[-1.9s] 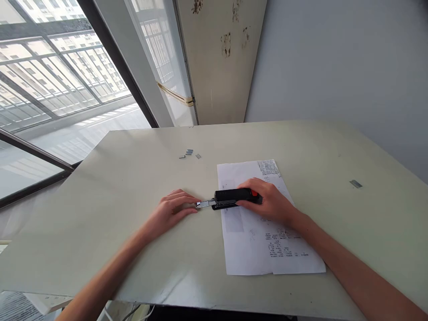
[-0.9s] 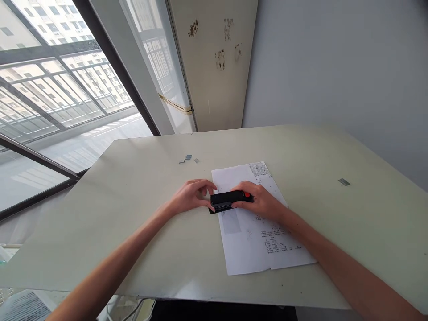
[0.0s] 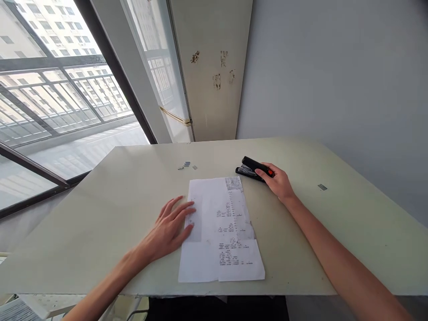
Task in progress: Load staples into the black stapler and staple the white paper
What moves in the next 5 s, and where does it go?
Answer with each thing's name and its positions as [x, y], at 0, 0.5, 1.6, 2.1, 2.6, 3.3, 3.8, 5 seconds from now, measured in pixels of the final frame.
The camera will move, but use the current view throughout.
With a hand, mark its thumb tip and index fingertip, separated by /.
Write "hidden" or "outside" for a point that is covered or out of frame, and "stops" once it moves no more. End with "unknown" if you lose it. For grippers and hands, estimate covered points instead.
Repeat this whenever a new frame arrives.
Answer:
black stapler: [255, 170] [255, 175] [255, 184] [251, 185] [244, 187] [240, 189] [240, 190] [240, 194]
white printed paper: [219, 226] [212, 229] stops
left hand: [191, 224]/[197, 211] [222, 178]/[217, 176] [219, 176]/[216, 176] [232, 217]/[238, 199] [233, 214]/[240, 196] stops
right hand: [256, 170]/[257, 168] [255, 176]/[254, 173] [254, 188]/[253, 184] [248, 166]/[245, 174] [234, 165]/[233, 174] [230, 172]/[229, 175] [232, 174]/[230, 176] [232, 179]/[230, 175]

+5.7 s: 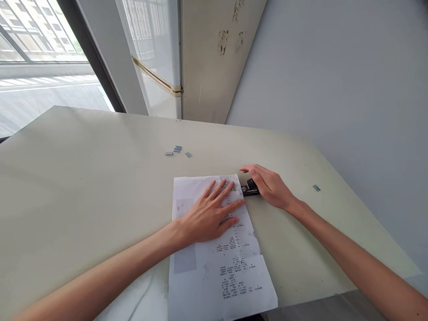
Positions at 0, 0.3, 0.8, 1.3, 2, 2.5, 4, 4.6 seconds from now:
white printed paper: [214, 242] [195, 243] [193, 234] [194, 231] [193, 230] [194, 232] [181, 234] [184, 232]
left hand: [239, 220]/[246, 202] [222, 224]/[233, 205] [217, 218]/[223, 186] [216, 216]/[220, 182] [215, 213]/[222, 187] [214, 213]/[222, 184] [162, 207]/[162, 180] [154, 227]/[164, 196]
right hand: [253, 171]/[239, 172] [260, 185]/[252, 180] [253, 187]/[253, 175] [254, 186]/[255, 176] [254, 186]/[256, 177] [255, 186]/[255, 177] [256, 187]/[257, 177] [257, 186]/[259, 180]

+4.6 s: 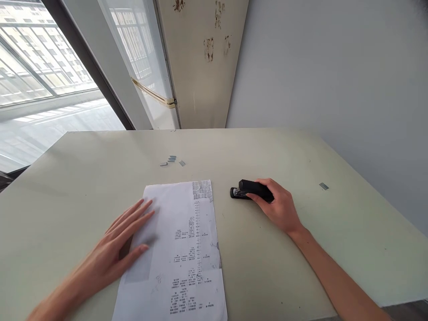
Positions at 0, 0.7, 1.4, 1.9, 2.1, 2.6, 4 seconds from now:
black stapler: [252, 190] [288, 172] [219, 191] [205, 202] [208, 202] [208, 202] [205, 218]
white printed paper: [175, 246] [266, 207] [275, 196] stops
silver staple strip: hidden hidden hidden hidden hidden [178, 213] [170, 203]
left hand: [146, 242]/[154, 211] [249, 208]/[246, 184] [190, 198]/[197, 190] [172, 193]/[178, 188] [170, 190]/[175, 188] [137, 178]/[142, 178] [164, 187]/[178, 187]
right hand: [250, 193]/[253, 186] [287, 172]/[289, 164] [216, 196]/[217, 187] [218, 192]/[208, 190] [227, 186]/[219, 182] [227, 187]/[220, 184] [203, 203]/[201, 202]

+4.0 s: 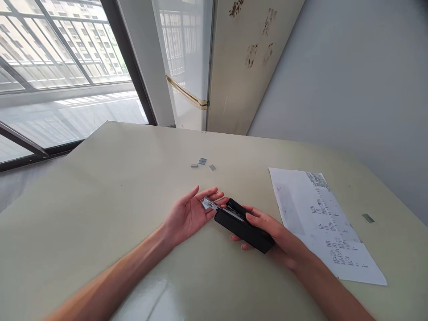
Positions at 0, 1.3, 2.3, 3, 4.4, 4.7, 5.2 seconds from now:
black stapler: [242, 227] [249, 205] [199, 170] [199, 170] [199, 170] [200, 167] [203, 159]
white printed paper: [317, 219] [317, 219] [317, 219] [317, 219] [313, 218] [312, 219] [304, 231]
silver staple strip: [207, 205] hidden hidden [364, 219] [381, 226] stops
left hand: [202, 187]/[216, 190] [214, 202]/[220, 202] [201, 191]/[219, 200] [214, 195]/[230, 205] [204, 188]/[216, 185] [188, 179]/[195, 170] [190, 177]/[197, 167]
right hand: [245, 212]/[235, 209] [248, 210]/[250, 196] [206, 221]/[198, 213] [355, 223]/[356, 216] [302, 197]/[298, 185] [300, 198]/[295, 186] [296, 203]/[287, 194]

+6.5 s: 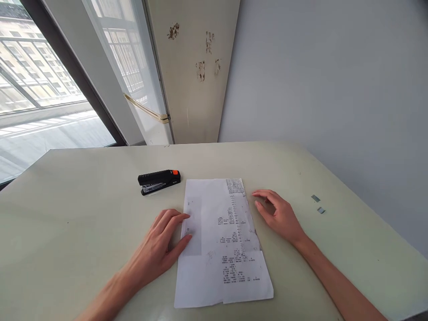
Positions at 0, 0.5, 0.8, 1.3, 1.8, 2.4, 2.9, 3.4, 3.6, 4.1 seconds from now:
black stapler: [159, 181] [159, 181] [159, 181] [159, 181] [159, 181] [159, 181] [159, 181] [159, 181] [161, 180] [173, 184]
white printed paper: [219, 236] [201, 256] [194, 261] [180, 261] [173, 261] [168, 259] [163, 259] stops
left hand: [190, 239]/[192, 220] [192, 243]/[194, 219] [187, 242]/[192, 212] [172, 231]/[177, 211] [168, 229]/[173, 204] [163, 220]/[166, 201] [158, 218]/[161, 199] [153, 195]/[155, 182] [161, 182]/[157, 171] [173, 190]/[168, 179]
right hand: [257, 203]/[252, 197] [241, 228]/[230, 218] [245, 221]/[236, 213] [248, 218]/[239, 214] [248, 217]/[239, 216] [248, 217]/[240, 218] [248, 218]/[241, 219] stops

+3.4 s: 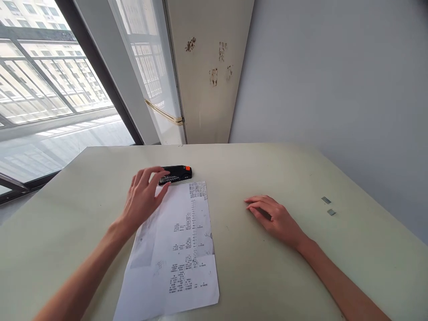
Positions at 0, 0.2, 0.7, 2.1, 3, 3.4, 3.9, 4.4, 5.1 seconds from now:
black stapler: [175, 174] [175, 173] [186, 176] [250, 212] [251, 215] [251, 215] [252, 211] stops
silver staple strip: hidden hidden hidden [174, 173] [174, 173] [174, 173] [174, 173] [168, 172] [232, 231]
left hand: [169, 184]/[171, 174] [176, 175]/[173, 166] [186, 180]/[182, 171] [234, 220]/[231, 216] [221, 221]/[218, 220] [214, 224]/[214, 218] [174, 172]/[171, 168] [169, 172]/[167, 174] [219, 220]/[219, 220]
right hand: [254, 211]/[249, 214] [254, 209]/[249, 213] [255, 210]/[249, 213] [263, 194]/[254, 198] [251, 218]/[250, 212] [251, 218]/[250, 214] [253, 214]/[251, 211] stops

